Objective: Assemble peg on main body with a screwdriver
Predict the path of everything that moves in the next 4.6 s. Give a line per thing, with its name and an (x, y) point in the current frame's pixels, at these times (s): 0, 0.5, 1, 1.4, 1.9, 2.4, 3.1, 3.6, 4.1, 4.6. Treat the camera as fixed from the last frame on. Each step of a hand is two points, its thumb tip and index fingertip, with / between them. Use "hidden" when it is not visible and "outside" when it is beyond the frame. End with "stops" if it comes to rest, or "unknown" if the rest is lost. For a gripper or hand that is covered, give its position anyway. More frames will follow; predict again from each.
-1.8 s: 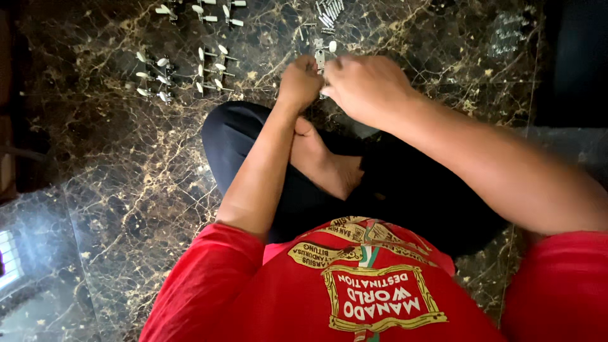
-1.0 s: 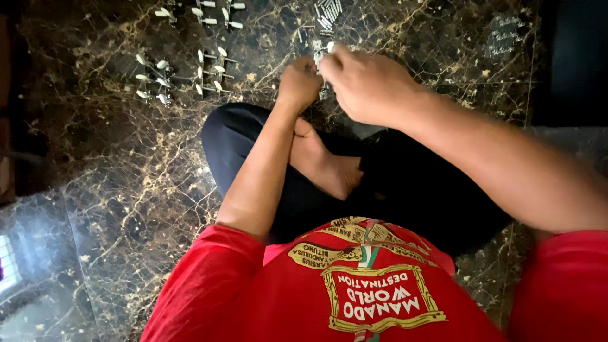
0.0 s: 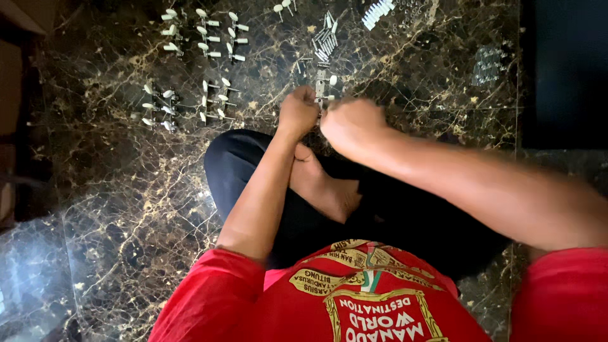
three-peg guitar tuner assembly: (322, 95) (319, 89) (323, 87) (318, 87) (311, 86) (356, 102) (369, 131) (364, 145) (343, 132) (283, 99)
black-handled screwdriver: hidden hidden hidden hidden (325, 117) (414, 84) (403, 96) (411, 104) (386, 96) (355, 77)
left hand: (313, 107)/(314, 102) (316, 92)/(317, 86) (327, 94)/(324, 92) (320, 93)/(322, 93) (312, 83)/(311, 93) (354, 116)/(357, 107) (364, 160)/(371, 143) (353, 165)/(333, 134) (322, 140)/(316, 123) (278, 116)/(278, 111)
right hand: (332, 119)/(340, 124) (330, 116)/(336, 127) (334, 118)/(336, 121) (330, 123)/(331, 135) (335, 123)/(336, 124) (393, 95)/(402, 83) (387, 111)/(392, 105) (389, 125)/(397, 116) (365, 119)/(374, 111) (337, 94)/(343, 93)

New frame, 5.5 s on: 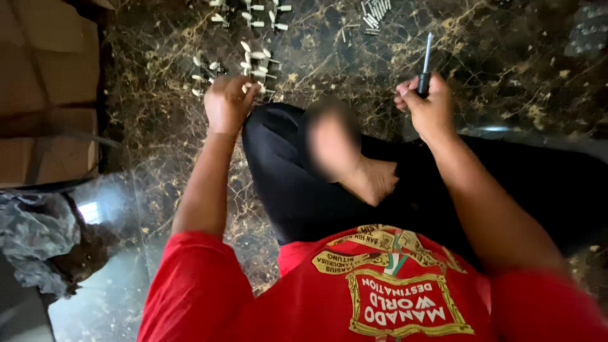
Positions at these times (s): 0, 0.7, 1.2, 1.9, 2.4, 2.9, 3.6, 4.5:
three-peg guitar tuner assembly: (258, 70) (291, 73) (301, 75) (283, 76) stops
black-handled screwdriver: (425, 74) (428, 69) (428, 70) (425, 71) (420, 71) (430, 69) (420, 72) outside
left hand: (256, 80)/(247, 75) (290, 95)/(277, 81) (289, 79)/(288, 77) (293, 79)/(277, 79) (291, 81)/(274, 78) (253, 71)/(253, 76) (247, 75)/(242, 81) (387, 168)/(371, 142)
right hand: (403, 84)/(412, 85) (406, 79)/(414, 81) (408, 83)/(415, 80) (404, 83)/(412, 83) (402, 86)/(407, 84) (407, 83)/(414, 82) (401, 86)/(409, 85) outside

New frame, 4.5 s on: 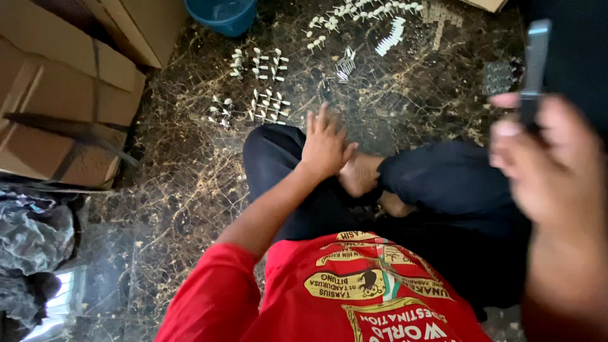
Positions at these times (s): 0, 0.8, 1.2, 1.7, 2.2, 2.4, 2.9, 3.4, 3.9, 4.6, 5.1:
black-handled screwdriver: (532, 87) (411, 109) (386, 112) stops
metal tuner base plate: (438, 36) (438, 36) (438, 36) (438, 36) (438, 36) (438, 36) (438, 36) (438, 36) (437, 33) (419, 23) (370, 71)
left hand: (356, 142)/(343, 126) (352, 147)/(344, 142) (381, 92)/(364, 97) (374, 85)/(369, 92) (373, 87)/(369, 94) (372, 87)/(368, 95) (372, 90)/(369, 96) (370, 90)/(367, 99) (375, 90)/(371, 94) (371, 77)/(371, 84) (368, 81)/(374, 79)
right hand: (496, 130)/(491, 104) (416, 112)/(419, 108) (387, 118)/(389, 113) (387, 114)/(387, 107) (386, 114)/(388, 108) (383, 115)/(389, 109) (409, 83)/(409, 84) (432, 51)/(435, 51) (441, 46)/(439, 47) (416, 43)/(415, 49) (375, 88)/(376, 88)

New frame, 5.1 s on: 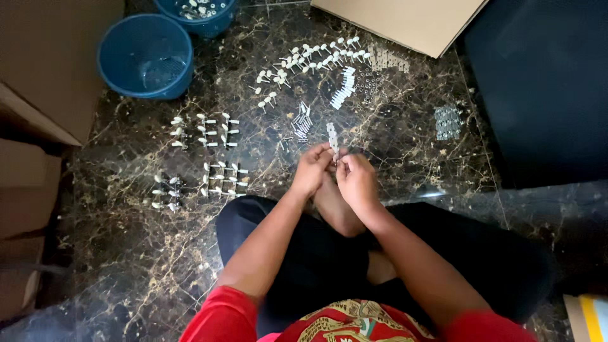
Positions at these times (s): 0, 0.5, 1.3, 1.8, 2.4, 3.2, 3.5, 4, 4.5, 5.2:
metal tuner base plate: (333, 143) (287, 141) (283, 112) (297, 117) (326, 144) (357, 192) (353, 190) (355, 190) (356, 190) (353, 198)
white-knob tuning peg: (273, 97) (273, 97) (274, 101) (276, 103) (368, 117) (385, 163) (380, 166) (374, 167) (363, 168) (352, 180)
left hand: (332, 149)/(337, 145) (292, 142)/(300, 150) (285, 118)/(295, 119) (295, 127)/(307, 120) (324, 149)/(334, 142) (358, 194)/(362, 186) (357, 190)/(358, 183) (358, 189)/(360, 182) (360, 190)/(363, 183) (347, 180)/(320, 157)
right hand: (342, 163)/(343, 163) (338, 147)/(338, 147) (265, 89)/(267, 86) (277, 100)/(275, 98) (364, 119)/(361, 110) (388, 177)/(383, 160) (381, 175)/(380, 167) (373, 175)/(374, 167) (367, 175)/(366, 164) (360, 184)/(358, 181)

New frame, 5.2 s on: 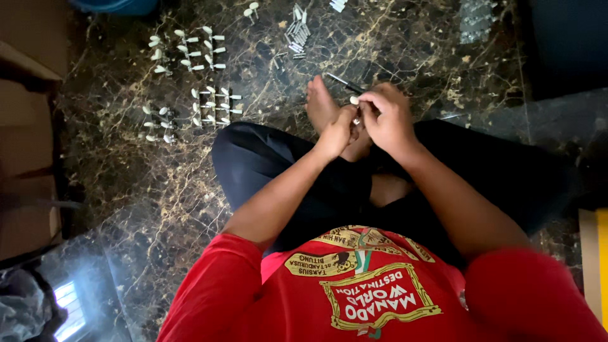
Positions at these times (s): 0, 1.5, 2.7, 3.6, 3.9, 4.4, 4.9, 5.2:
metal tuner base plate: (356, 122) (361, 115) (359, 109) (357, 109) (358, 110) (357, 111) (358, 108) (362, 109)
left hand: (350, 101)/(318, 75) (360, 120)/(363, 115) (355, 116)/(368, 108) (352, 114)/(365, 111) (353, 114)/(367, 110) (351, 113)/(365, 107) (354, 115)/(360, 113) (357, 118)/(373, 103)
right hand: (364, 103)/(360, 99) (372, 113)/(378, 107) (373, 95)/(371, 93) (371, 98)/(368, 93) (367, 98)/(364, 96) (364, 101)/(365, 98) (365, 103)/(363, 96) (367, 100)/(372, 95)

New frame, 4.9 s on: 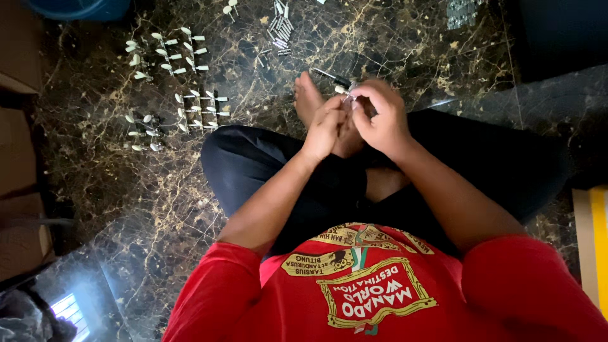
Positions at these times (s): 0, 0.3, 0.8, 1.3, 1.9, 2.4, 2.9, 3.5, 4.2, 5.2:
black-handled screwdriver: (338, 80) (338, 80) (338, 80) (338, 80) (342, 80) (346, 67) (348, 129) (346, 129) (352, 143) (372, 112)
metal tuner base plate: (348, 105) (351, 105) (337, 117) (338, 113) (325, 100) (325, 97) (324, 93) (326, 94) (327, 106) (343, 99)
white-knob tuning peg: (342, 90) (350, 89) (334, 101) (338, 107) (322, 103) (310, 99) (309, 96) (310, 100) (315, 113) (337, 90)
left hand: (344, 112)/(350, 110) (347, 114)/(362, 99) (318, 82)/(300, 69) (327, 86)/(308, 70) (324, 83)/(333, 86) (315, 91)/(335, 99) (310, 90)/(325, 100) (316, 93)/(325, 95) (324, 106)/(320, 103) (328, 83)/(348, 85)
right hand: (354, 101)/(351, 94) (356, 97)/(361, 92) (345, 107)/(345, 102) (341, 109)/(339, 106) (349, 84)/(352, 67) (341, 74)/(345, 80) (341, 113)/(334, 87) (332, 99)/(318, 82) (332, 102)/(314, 103) (346, 88)/(355, 97)

